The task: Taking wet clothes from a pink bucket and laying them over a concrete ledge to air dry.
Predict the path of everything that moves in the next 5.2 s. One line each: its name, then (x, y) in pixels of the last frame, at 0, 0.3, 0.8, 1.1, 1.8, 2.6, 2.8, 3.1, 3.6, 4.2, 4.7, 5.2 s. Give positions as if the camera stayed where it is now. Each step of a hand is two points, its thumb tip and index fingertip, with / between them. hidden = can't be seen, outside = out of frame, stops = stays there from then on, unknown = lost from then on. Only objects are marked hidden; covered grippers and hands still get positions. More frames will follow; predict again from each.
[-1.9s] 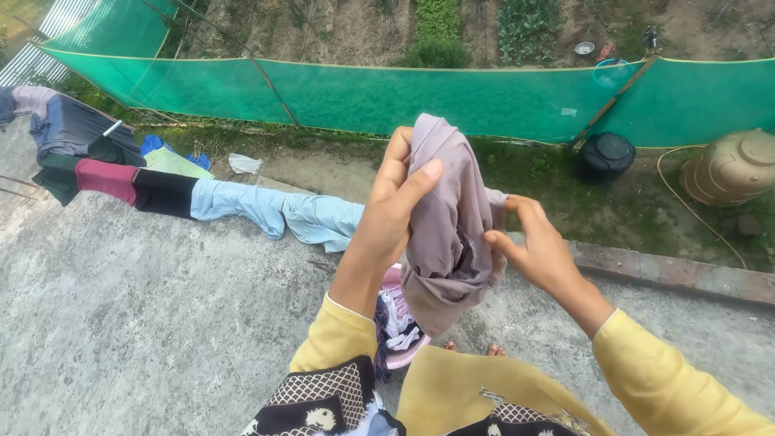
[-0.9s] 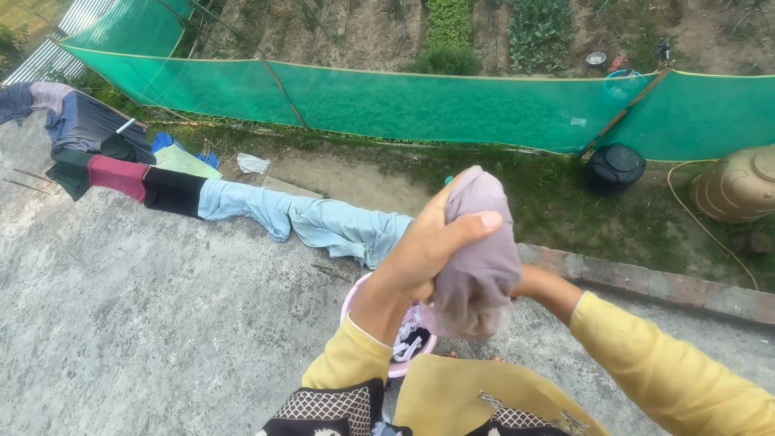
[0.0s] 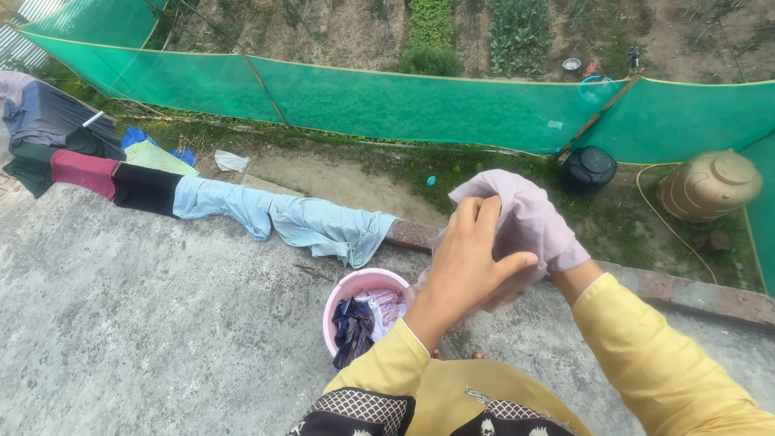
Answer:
mauve long-sleeved shirt: (521, 224) (480, 257) (521, 242) (490, 235) (524, 240) (523, 247) (511, 245) (491, 248) (501, 195) (445, 210) (517, 202) (524, 249)
left hand: (534, 257)/(498, 200) (523, 239)/(517, 226) (534, 234)/(526, 216) (533, 242)/(531, 231) (521, 242)/(452, 184) (493, 230)/(483, 192) (467, 208)/(474, 193) (357, 185)/(365, 181) (422, 153)/(418, 152) (442, 227)/(416, 200) (485, 215)/(500, 203) (559, 221)/(570, 198)
right hand: (487, 198)/(466, 200) (500, 235)/(494, 227) (496, 238)/(488, 229) (511, 236)/(504, 227) (554, 159)/(522, 156) (471, 227)/(463, 195) (479, 224)/(472, 196) (641, 233)/(629, 208) (627, 122)/(623, 119) (472, 154)/(454, 162) (559, 84)/(576, 101) (520, 217)/(509, 203)

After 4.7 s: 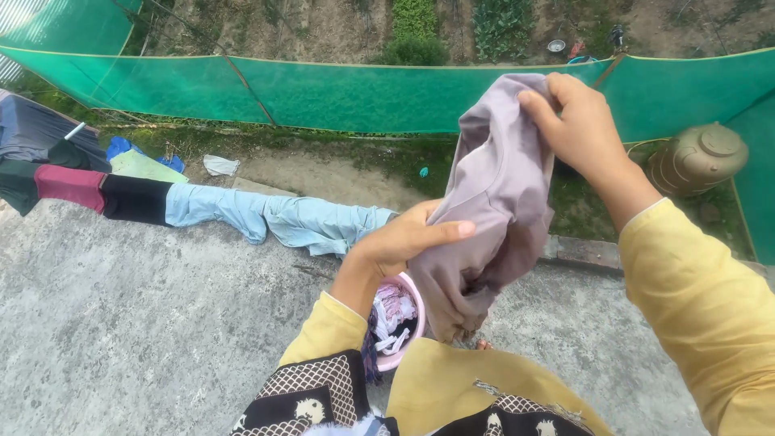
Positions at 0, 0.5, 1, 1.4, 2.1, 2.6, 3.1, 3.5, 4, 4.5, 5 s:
mauve long-sleeved shirt: (494, 206) (504, 252) (487, 220) (478, 244) (481, 217) (472, 250) (432, 239) (435, 194) (440, 210) (466, 230) (480, 244)
left hand: (461, 221)/(478, 207) (533, 225)/(544, 201) (485, 235)/(471, 196) (461, 220)/(455, 206) (479, 224)/(470, 205) (478, 217)/(473, 206) (488, 215)/(480, 200) (465, 214)/(450, 197) (463, 212)/(406, 173) (478, 227)/(410, 191) (467, 217)/(458, 199)
right hand: (529, 88)/(547, 104) (500, 218)/(489, 205) (493, 180)/(486, 151) (447, 186)/(437, 160) (477, 192)/(477, 180) (487, 212)/(488, 211) (500, 207)/(491, 212) (470, 190)/(447, 186) (428, 184)/(398, 176) (457, 188)/(407, 198) (441, 210)/(432, 206)

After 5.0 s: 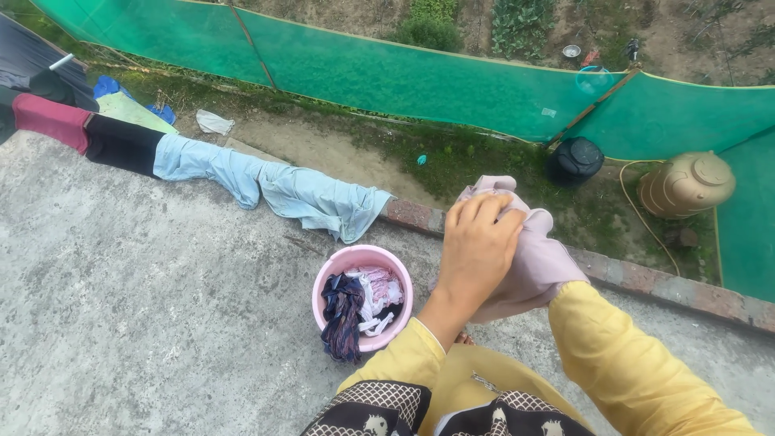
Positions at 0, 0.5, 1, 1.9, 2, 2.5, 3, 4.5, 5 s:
mauve long-sleeved shirt: (527, 254) (491, 231) (480, 188) (520, 237) (549, 266) (561, 227) (527, 184) (547, 231) (553, 178)
left hand: (522, 226)/(515, 205) (366, 135)/(376, 137) (418, 64)/(426, 79) (422, 191)/(364, 172) (480, 243)/(458, 227) (446, 199)/(447, 177) (424, 118)/(410, 112) (388, 153)/(385, 133) unknown
right hand: (485, 211)/(473, 204) (638, 283)/(624, 267) (620, 290)/(608, 277) (552, 169)/(561, 172) (564, 171)/(563, 182) outside (759, 122)/outside unknown

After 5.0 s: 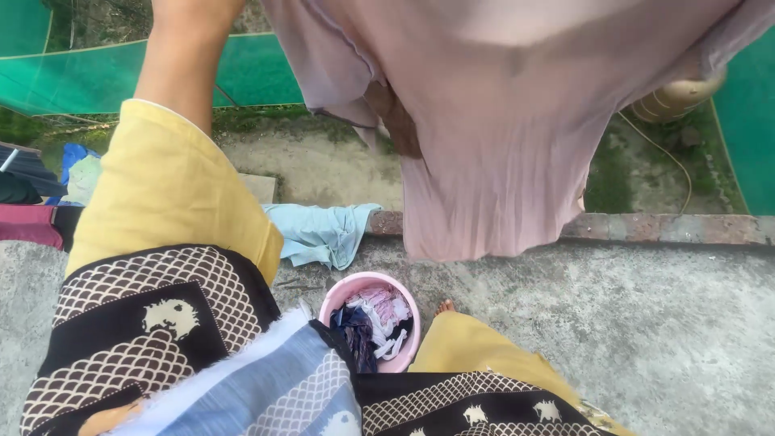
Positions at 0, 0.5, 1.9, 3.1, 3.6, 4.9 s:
mauve long-sleeved shirt: (502, 155) (504, 111) (439, 281) (405, 251) stops
pink floral garment with white lining: (385, 309) (385, 309) (385, 309) (385, 309) (341, 340) (644, 222)

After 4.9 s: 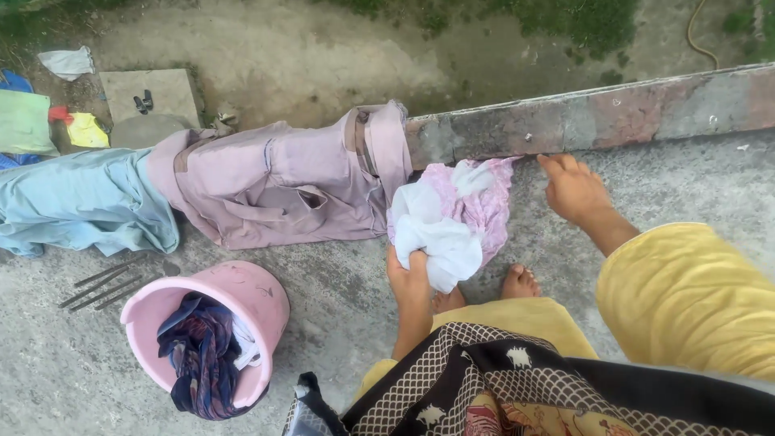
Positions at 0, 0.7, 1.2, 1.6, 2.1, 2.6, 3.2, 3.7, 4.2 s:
pink floral garment with white lining: (451, 218) (443, 216) (376, 229) (378, 248) (312, 345) (362, 340) (457, 340) (551, 283) outside
left hand: (420, 252)/(416, 233) (404, 246)/(407, 229) (319, 273)/(309, 250) (313, 291)/(298, 253) (231, 421)/(202, 321) (250, 411)/(196, 320) unknown
right hand: (553, 188)/(541, 160) (531, 160)/(528, 144) (453, 239)/(444, 227) (450, 247)/(448, 242) (414, 282)/(409, 273) (583, 239)/(479, 181) (492, 234)/(490, 208) (548, 167)/(540, 150) outside/(441, 394)

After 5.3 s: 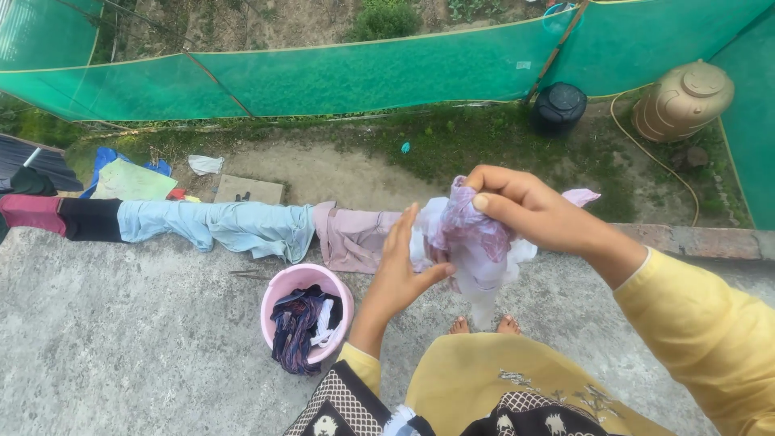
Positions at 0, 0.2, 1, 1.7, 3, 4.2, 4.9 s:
pink floral garment with white lining: (478, 240) (506, 245) (457, 227) (477, 209) (514, 246) (488, 237) (488, 237)
left hand: (450, 267)/(411, 208) (463, 230)/(464, 222) (433, 260)/(455, 231) (394, 199)/(386, 204) (455, 245)/(456, 238) (451, 301)/(455, 290) (368, 335)/(364, 331)
right hand: (480, 194)/(468, 200) (494, 179)/(485, 165) (495, 206)/(491, 160) (565, 160)/(578, 162) (575, 241)/(581, 240) (534, 296)/(532, 284) (409, 310)/(406, 312)

